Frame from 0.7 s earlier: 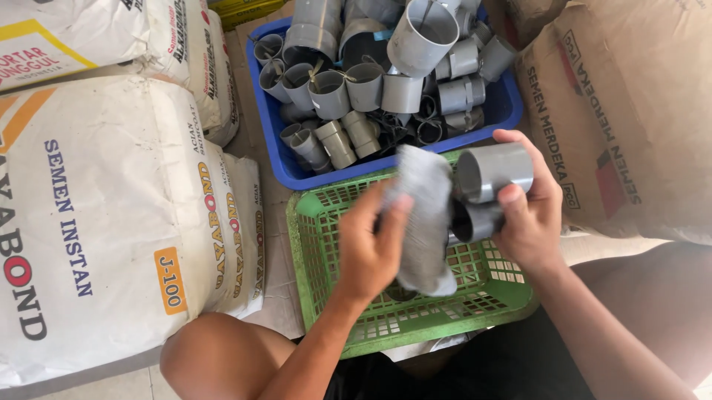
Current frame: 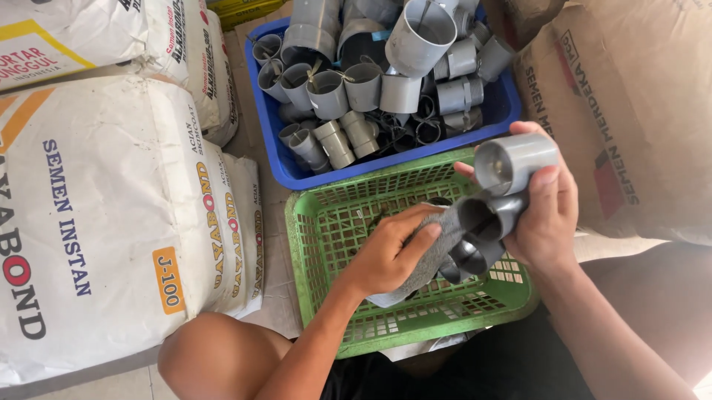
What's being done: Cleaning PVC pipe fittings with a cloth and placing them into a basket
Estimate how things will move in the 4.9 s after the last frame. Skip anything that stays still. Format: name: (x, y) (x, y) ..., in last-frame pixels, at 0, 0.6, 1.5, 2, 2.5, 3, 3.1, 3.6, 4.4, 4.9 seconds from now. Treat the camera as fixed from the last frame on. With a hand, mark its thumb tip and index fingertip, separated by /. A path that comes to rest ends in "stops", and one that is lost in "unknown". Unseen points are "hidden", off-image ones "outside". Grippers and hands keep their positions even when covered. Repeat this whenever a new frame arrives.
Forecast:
bundle of gray PVC fittings: (496, 204) (463, 213) (422, 212) (404, 210) (393, 205) (381, 202) (376, 201) (382, 199) (370, 192) (409, 203)
gray cloth: (424, 256) (414, 216) (396, 243) (399, 247) (430, 207) (423, 203) (421, 200) (464, 199) (415, 223) (428, 266)
left hand: (435, 227)/(452, 220) (417, 207)/(438, 193) (422, 210)/(410, 165) (380, 206)/(400, 163) (382, 204)/(385, 165) (369, 204)/(374, 172) (354, 204)/(367, 172) (360, 208)/(381, 167) (341, 195)/(362, 162) (421, 216)/(396, 178)
right hand: (548, 172)/(509, 131) (480, 207)/(470, 156) (461, 205)/(444, 157) (434, 199)/(428, 189) (425, 240)/(418, 223) (413, 255)/(401, 235) (418, 256)/(396, 225) (494, 211)/(487, 184) (426, 253)/(407, 212) (420, 251)/(424, 231)

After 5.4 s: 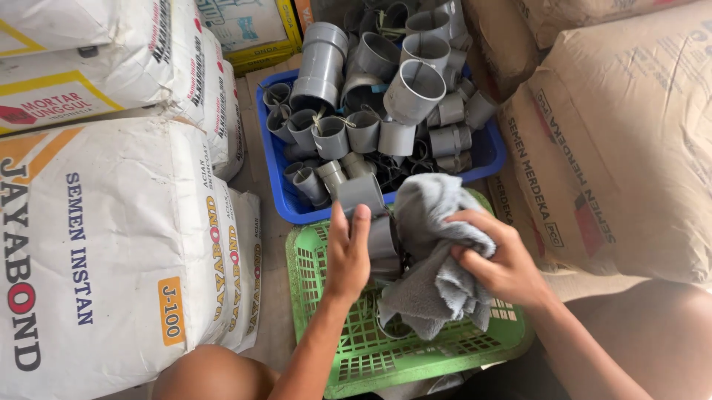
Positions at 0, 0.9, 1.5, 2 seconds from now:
bundle of gray PVC fittings: (373, 227) (417, 235) (389, 240) (397, 234)
gray cloth: (437, 253) (443, 271) (435, 265) (434, 284)
left hand: (364, 208)/(347, 197) (415, 234)/(407, 209) (383, 227)/(371, 205) (393, 229)/(391, 209)
right hand: (456, 254)/(444, 230) (440, 281)/(428, 228) (447, 292)/(416, 236) (448, 298)/(433, 279)

